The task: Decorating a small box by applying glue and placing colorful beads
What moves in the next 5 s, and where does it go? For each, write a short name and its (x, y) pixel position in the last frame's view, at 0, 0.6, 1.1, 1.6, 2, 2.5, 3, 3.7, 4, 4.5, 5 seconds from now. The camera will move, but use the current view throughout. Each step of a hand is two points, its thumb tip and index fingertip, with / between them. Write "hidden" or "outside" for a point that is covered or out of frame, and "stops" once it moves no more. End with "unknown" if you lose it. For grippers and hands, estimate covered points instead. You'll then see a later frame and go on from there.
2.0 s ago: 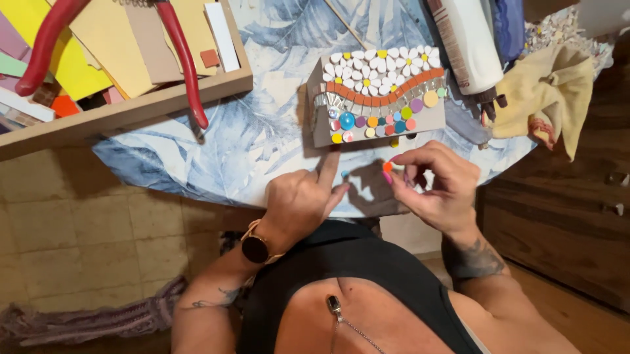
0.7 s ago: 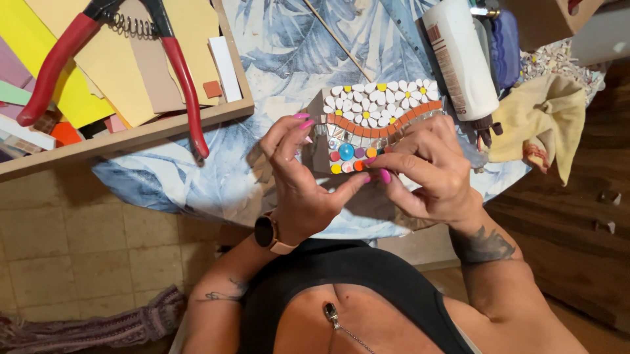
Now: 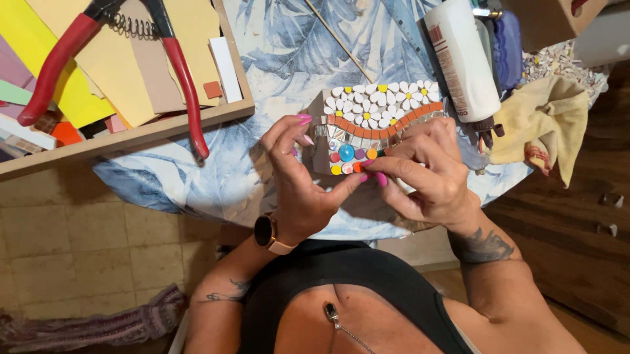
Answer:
left hand: (364, 168)/(306, 130) (362, 171)/(307, 123) (362, 172)/(307, 122) (352, 170)/(307, 125) (357, 171)/(308, 125) (362, 171)/(307, 122) (362, 171)/(307, 122) (364, 193)/(303, 135) (359, 202)/(294, 149) (392, 247)/(385, 215) (410, 240)/(408, 231)
right hand: (377, 168)/(369, 160) (379, 174)/(364, 162) (369, 175)/(365, 157) (359, 169)/(362, 160) (361, 173)/(363, 159) (379, 173)/(364, 165) (378, 175)/(366, 164) (369, 176)/(375, 156) (370, 168)/(375, 158) (403, 236)/(402, 234) (490, 108)/(521, 87)

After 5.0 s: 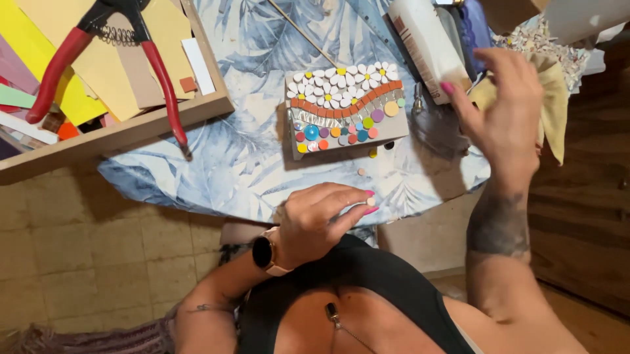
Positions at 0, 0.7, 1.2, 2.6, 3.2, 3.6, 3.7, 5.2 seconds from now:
cream round bead: (370, 202) (381, 188) (379, 189) (379, 194) (359, 181) (355, 176) (355, 175) (333, 147)
white glue bottle: (429, 49) (572, 142) (545, 156) (558, 131) (423, 52) stops
left hand: (372, 205)/(367, 195) (384, 190)/(374, 185) (379, 191)/(372, 187) (381, 200)/(373, 192) (351, 190)/(370, 185) (352, 179)/(366, 178) (354, 179)/(365, 179) (333, 170)/(337, 160)
right hand: (445, 80)/(472, 56) (547, 186)/(547, 112) (501, 200)/(510, 125) (519, 162)/outside (413, 149)/(429, 132) (355, 180)/(360, 172) (354, 177)/(361, 171) (341, 153)/(343, 151)

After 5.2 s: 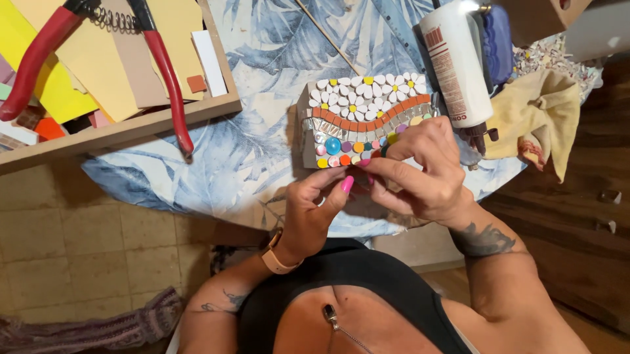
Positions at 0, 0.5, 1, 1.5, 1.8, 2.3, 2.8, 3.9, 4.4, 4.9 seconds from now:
amber yellow round bead: (358, 148) (358, 148) (358, 148) (358, 148) (359, 149) (356, 149) (357, 148) (405, 219) (417, 203) (416, 198)
white glue bottle: (457, 67) (457, 67) (457, 67) (457, 67) (457, 67) (457, 67) (457, 67) (460, 65) (605, 108) (599, 179)
left hand: (353, 184)/(355, 171) (356, 176)/(357, 171) (355, 174)/(362, 167) (357, 184)/(362, 171) (353, 195)/(363, 175) (348, 195)/(361, 183) (349, 196)/(362, 184) (411, 228)/(417, 213) (421, 209)/(421, 201) (417, 204)/(417, 194)
right hand: (369, 170)/(370, 167) (368, 169)/(363, 165) (387, 156)/(383, 149) (377, 156)/(374, 135) (371, 160)/(365, 140) (363, 157)/(354, 142) (364, 158)/(357, 143) (460, 105)/(496, 93) (567, 136)/(593, 101) (547, 213)/(578, 158)

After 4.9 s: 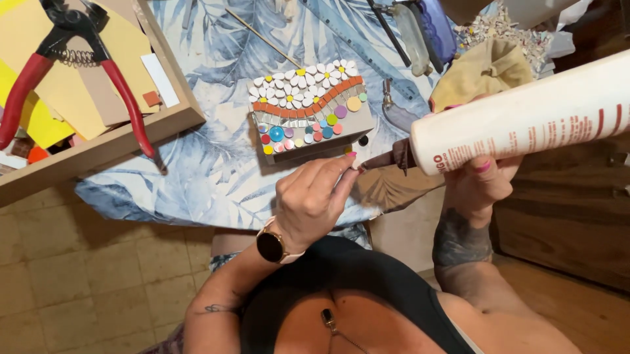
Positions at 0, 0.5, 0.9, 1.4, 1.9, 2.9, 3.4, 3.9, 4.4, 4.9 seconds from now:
amber yellow round bead: (355, 164) (355, 165) (358, 165) (361, 181) (337, 150) (330, 126) (294, 119) (289, 121) stops
white glue bottle: (522, 116) (516, 117) (516, 125) (442, 37) (395, 50) stops
left hand: (354, 168)/(350, 158) (355, 168)/(349, 161) (360, 168)/(353, 163) (368, 190)/(368, 178) (329, 154)/(356, 145) (320, 176)/(350, 158) (252, 178)/(269, 184) (232, 167)/(253, 178) (235, 166)/(255, 177) (240, 164)/(260, 175)
right hand: (478, 157)/(501, 101) (468, 156)/(508, 107) (468, 164)/(498, 104) (420, 65)/(462, 35) (381, 159)/(396, 136) (331, 131)/(341, 117) (295, 123)/(298, 111) (296, 124)/(293, 112) (297, 120)/(294, 108) (303, 130)/(290, 114)

